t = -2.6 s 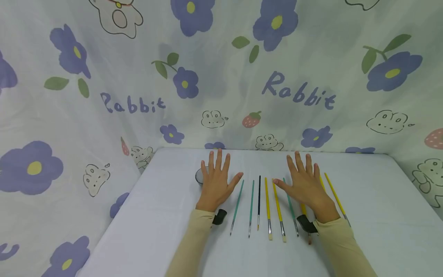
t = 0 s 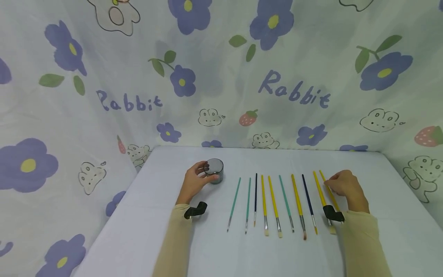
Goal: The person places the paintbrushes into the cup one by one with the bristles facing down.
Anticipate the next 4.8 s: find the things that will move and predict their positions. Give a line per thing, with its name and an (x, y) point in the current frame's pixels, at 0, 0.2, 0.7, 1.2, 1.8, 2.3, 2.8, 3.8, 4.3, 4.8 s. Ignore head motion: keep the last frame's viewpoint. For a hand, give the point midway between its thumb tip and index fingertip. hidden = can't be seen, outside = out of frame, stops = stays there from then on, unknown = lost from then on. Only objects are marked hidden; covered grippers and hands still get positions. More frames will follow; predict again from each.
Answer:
thin yellow paintbrush: (332, 197) (332, 197) (331, 196) (331, 192) (326, 179) (313, 170) (296, 159) (262, 145) (247, 144) (235, 149)
right hand: (324, 186) (324, 189) (325, 190) (328, 185) (324, 171) (310, 162) (296, 152) (259, 140) (244, 139) (231, 145)

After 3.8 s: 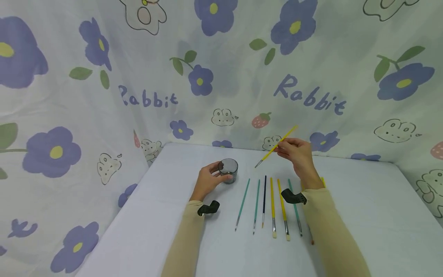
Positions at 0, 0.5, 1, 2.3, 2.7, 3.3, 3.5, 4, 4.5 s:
thin yellow paintbrush: (276, 147) (260, 145) (248, 150) (236, 155) stops
right hand: (273, 142) (257, 141) (244, 145) (234, 156) (241, 156) (287, 161) (302, 164) (317, 175) (321, 187)

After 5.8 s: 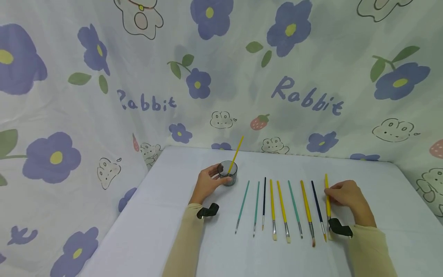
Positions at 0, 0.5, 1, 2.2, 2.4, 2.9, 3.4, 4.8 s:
thick yellow paintbrush with pale bristles: (328, 206) (325, 202) (318, 196) (294, 167) (289, 164) (278, 157) (266, 151) (244, 155)
right hand: (324, 194) (323, 187) (316, 183) (294, 158) (290, 154) (279, 149) (266, 143) (241, 150)

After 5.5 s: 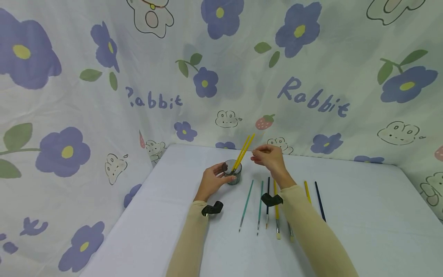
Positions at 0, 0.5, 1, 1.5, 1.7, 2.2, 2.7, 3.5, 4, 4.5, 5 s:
dark blue paintbrush: (322, 212) (322, 212) (322, 212) (322, 212) (322, 212) (322, 212) (322, 212) (325, 214) (322, 208) (315, 198) (308, 189)
right hand: (247, 151) (260, 153) (286, 161) (306, 171) (309, 175) (315, 186) (315, 195) (317, 202) (317, 194) (314, 184) (309, 178)

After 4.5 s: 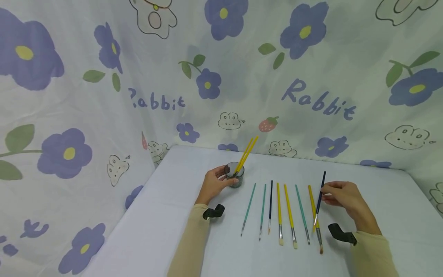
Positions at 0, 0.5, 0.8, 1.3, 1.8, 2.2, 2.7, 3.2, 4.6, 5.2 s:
dark blue paintbrush: (319, 202) (313, 194) (310, 191) (307, 184) (294, 164) (286, 155) (278, 150) (267, 148) (249, 159) (246, 159)
right hand: (318, 188) (313, 182) (311, 180) (308, 174) (297, 156) (289, 148) (280, 144) (267, 143) (246, 155) (249, 155)

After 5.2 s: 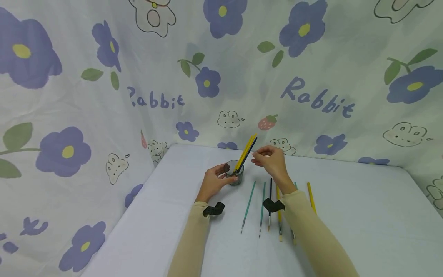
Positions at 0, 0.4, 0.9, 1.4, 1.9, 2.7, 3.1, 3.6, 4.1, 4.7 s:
yellow paintbrush with brown bristles: (315, 215) (315, 215) (315, 215) (315, 215) (315, 215) (315, 215) (315, 215) (316, 216) (315, 208) (310, 197)
right hand: (248, 153) (261, 156) (283, 162) (294, 170) (304, 174) (307, 191) (306, 197) (307, 196) (311, 188) (311, 178)

